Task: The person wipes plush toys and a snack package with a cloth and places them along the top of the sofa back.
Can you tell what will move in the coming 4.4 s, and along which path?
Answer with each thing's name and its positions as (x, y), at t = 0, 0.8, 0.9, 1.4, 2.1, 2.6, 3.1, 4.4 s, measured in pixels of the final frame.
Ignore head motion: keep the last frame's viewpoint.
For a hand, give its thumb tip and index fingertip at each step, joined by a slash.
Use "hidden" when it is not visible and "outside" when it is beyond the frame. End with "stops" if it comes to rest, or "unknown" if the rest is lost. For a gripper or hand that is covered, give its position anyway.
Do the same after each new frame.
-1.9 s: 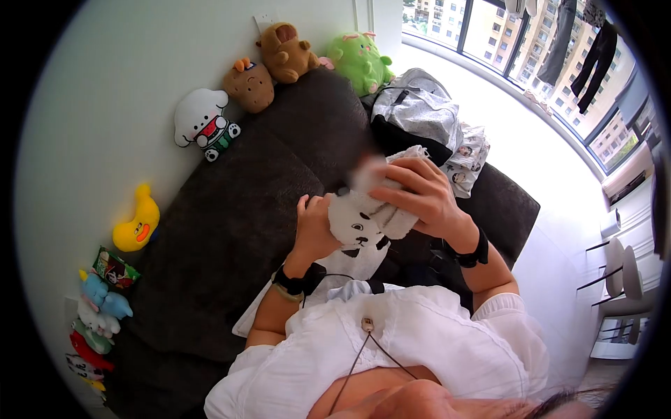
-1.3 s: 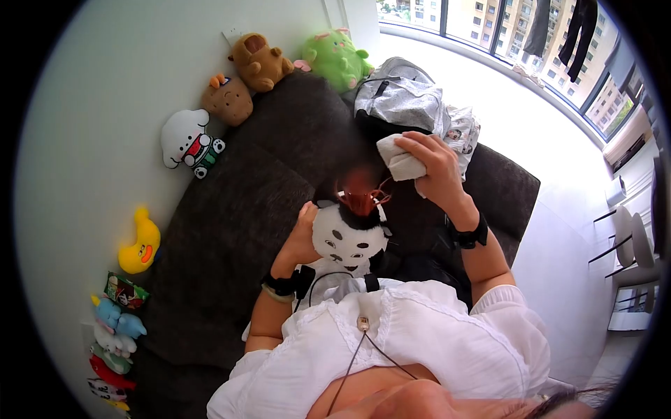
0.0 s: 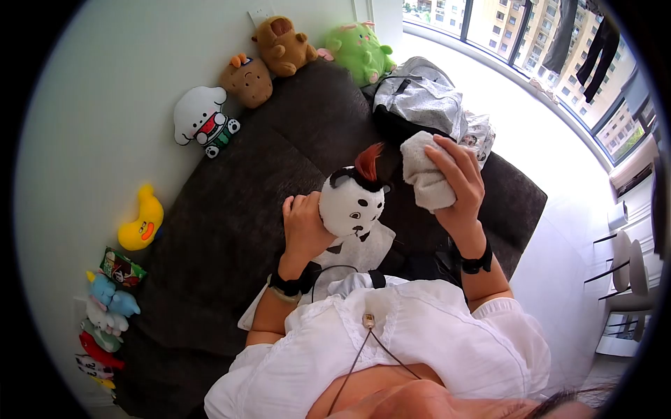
panda plush toy: (351, 207) (319, 204) (316, 206) (305, 192) (308, 200) (296, 198) (301, 199) (312, 195)
light grey wiping cloth: (425, 173) (412, 191) (410, 193) (323, 267) (338, 263) (368, 180) (354, 231) (337, 209)
left hand: (342, 222)/(327, 203) (326, 221)/(306, 194) (324, 222)/(303, 195) (325, 218)/(306, 192) (320, 213)/(296, 187) (314, 212)/(291, 188) (315, 208)/(289, 187) (319, 211)/(293, 193)
right hand: (418, 184)/(424, 151) (414, 179)/(410, 167) (413, 178)/(407, 168) (337, 254)/(297, 234) (343, 286)/(316, 273) (381, 186)/(362, 163) (363, 232)/(334, 215) (351, 219)/(326, 196)

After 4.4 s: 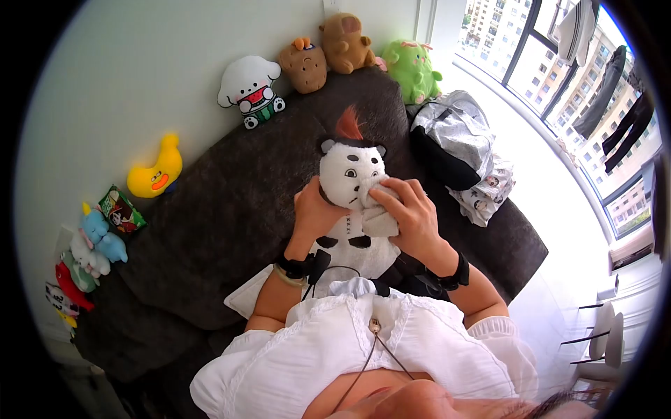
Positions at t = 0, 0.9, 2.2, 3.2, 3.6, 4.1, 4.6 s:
panda plush toy: (349, 191) (343, 181) (329, 179) (320, 197) (309, 204) (302, 188) (305, 185)
light grey wiping cloth: (377, 209) (379, 209) (384, 213) (397, 208) (400, 206) (399, 221) (374, 223)
left hand: (351, 208)/(331, 184) (352, 205)/(343, 176) (319, 179)/(327, 165) (287, 201)/(310, 180) (291, 201)/(317, 189) (267, 190)/(295, 173) (273, 180)/(310, 167)
right hand: (386, 223)/(373, 194) (390, 220)/(379, 195) (395, 228)/(374, 196) (401, 224)/(387, 196) (410, 217)/(397, 192) (407, 233)/(392, 214) (385, 236)/(367, 214)

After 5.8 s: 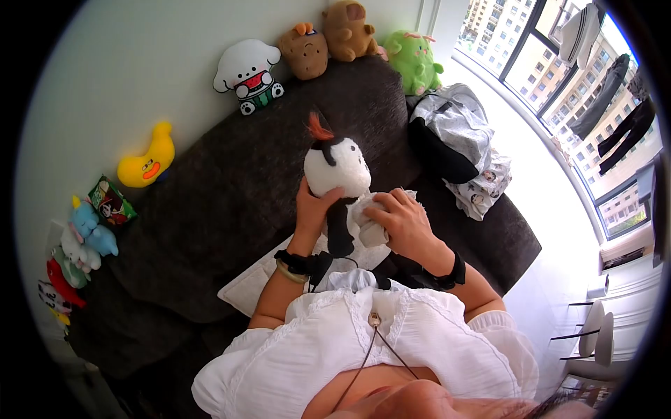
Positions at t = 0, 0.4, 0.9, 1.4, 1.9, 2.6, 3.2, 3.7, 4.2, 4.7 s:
panda plush toy: (338, 183) (344, 202) (341, 214) (374, 220) (357, 199) (340, 214) (344, 221) (351, 200) (351, 203) (350, 220)
light grey wiping cloth: (370, 220) (408, 200) (414, 204) (406, 209) (395, 216) (389, 192) (409, 228) (371, 247) (387, 248) (414, 196)
left hand: (341, 188)/(325, 170) (329, 200)/(338, 181) (337, 206)/(348, 189) (338, 196)/(332, 170) (365, 218)/(327, 166) (327, 217)/(329, 178) (324, 207)/(340, 189) (349, 214)/(348, 183) (339, 212)/(347, 183) (335, 207)/(348, 188)
right hand: (385, 230)/(368, 212) (405, 196)/(401, 178) (407, 198)/(403, 193) (380, 213)/(371, 201) (380, 217)/(381, 196) (393, 203)/(381, 178) (403, 235)/(386, 207) (372, 245)/(356, 228) (385, 254)/(374, 232) (409, 201)/(409, 171)

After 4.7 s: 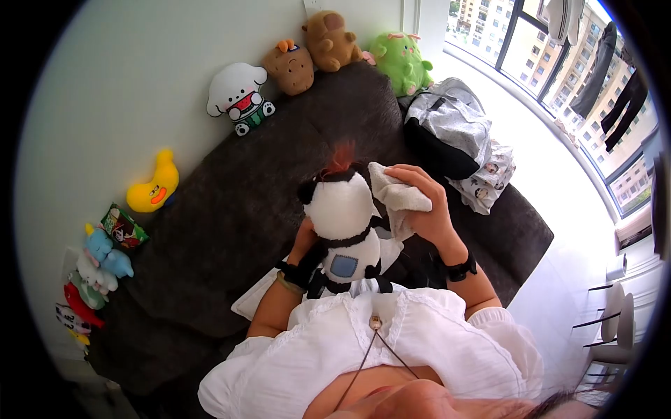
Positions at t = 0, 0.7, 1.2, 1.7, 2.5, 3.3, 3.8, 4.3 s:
panda plush toy: (343, 228) (340, 217) (331, 218) (329, 209) (331, 202) (318, 191) (309, 189) (309, 194)
light grey wiping cloth: (396, 199) (384, 226) (386, 199) (381, 219) (376, 227) (359, 245) (357, 262) (360, 249)
left hand: (325, 217)/(339, 197) (311, 205)/(332, 189) (301, 198)/(330, 188) (301, 195)/(329, 183) (303, 190)/(316, 176) (300, 184)/(287, 173) (305, 190)/(278, 173) (279, 186)/(293, 173)
right hand: (392, 204)/(388, 176) (384, 232)/(365, 202) (384, 211)/(372, 177) (385, 234)/(366, 199) (389, 238)/(363, 208) (370, 255)/(342, 232) (370, 261)/(339, 248) (371, 258)/(346, 239)

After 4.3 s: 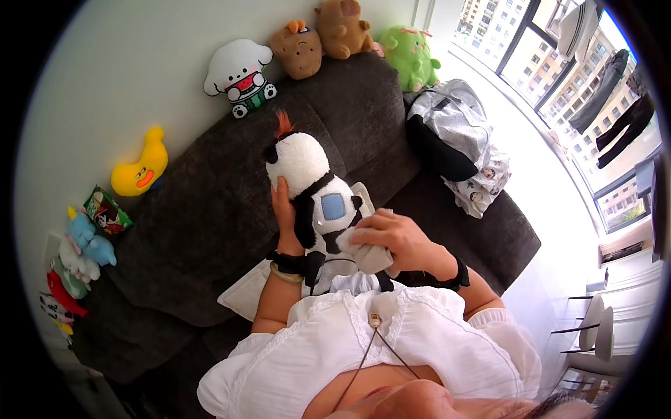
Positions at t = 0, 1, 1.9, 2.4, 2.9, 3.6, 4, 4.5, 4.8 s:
panda plush toy: (312, 189) (300, 195) (306, 195) (316, 189) (312, 189) (256, 166) (179, 115) stops
light grey wiping cloth: (367, 252) (391, 247) (391, 235) (391, 265) (384, 243) (414, 236) (446, 255) (456, 256) (463, 262)
left hand: (281, 178)/(295, 164) (268, 192)/(300, 176) (277, 200)/(307, 184) (286, 189)/(295, 171) (280, 183)/(296, 165) (241, 165)/(215, 160) (199, 110)/(157, 124) (200, 124)/(177, 138) (202, 123)/(180, 130)
right hand: (377, 262)/(355, 242) (400, 248)/(377, 226) (394, 245)/(375, 222) (393, 268)/(370, 254) (387, 249)/(372, 227) (422, 244)/(409, 220) (453, 260)/(446, 242) (465, 263)/(459, 245) (471, 268)/(467, 251)

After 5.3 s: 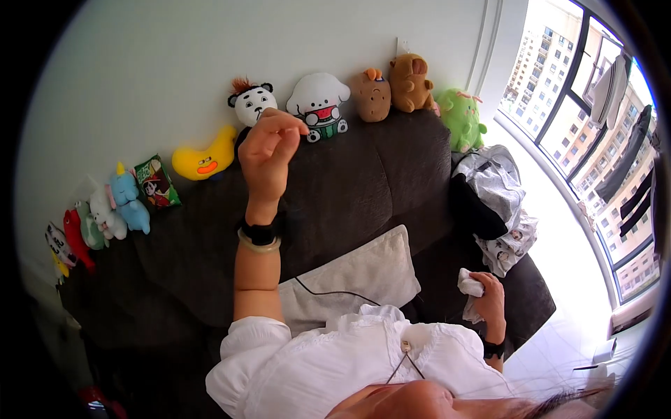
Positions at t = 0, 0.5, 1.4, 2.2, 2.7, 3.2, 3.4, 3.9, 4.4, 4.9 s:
light grey wiping cloth: (470, 287) (468, 286) hidden (463, 294) (458, 313) (452, 274) (446, 242) (434, 229) (464, 232) (435, 244)
yellow banana plush toy: (207, 158) (207, 158) (207, 158) (207, 158) (207, 157) (217, 189) (320, 203) (410, 226) (411, 217) (410, 224)
left hand: (296, 130)/(297, 123) (414, 360)/(403, 399) (421, 387)/outside (235, 141)/(228, 134) (200, 161)/(196, 168) (209, 198)/(201, 194) (310, 212)/(297, 200) (414, 238)/(389, 214) (411, 230)/(397, 207) (410, 243)/(404, 223)

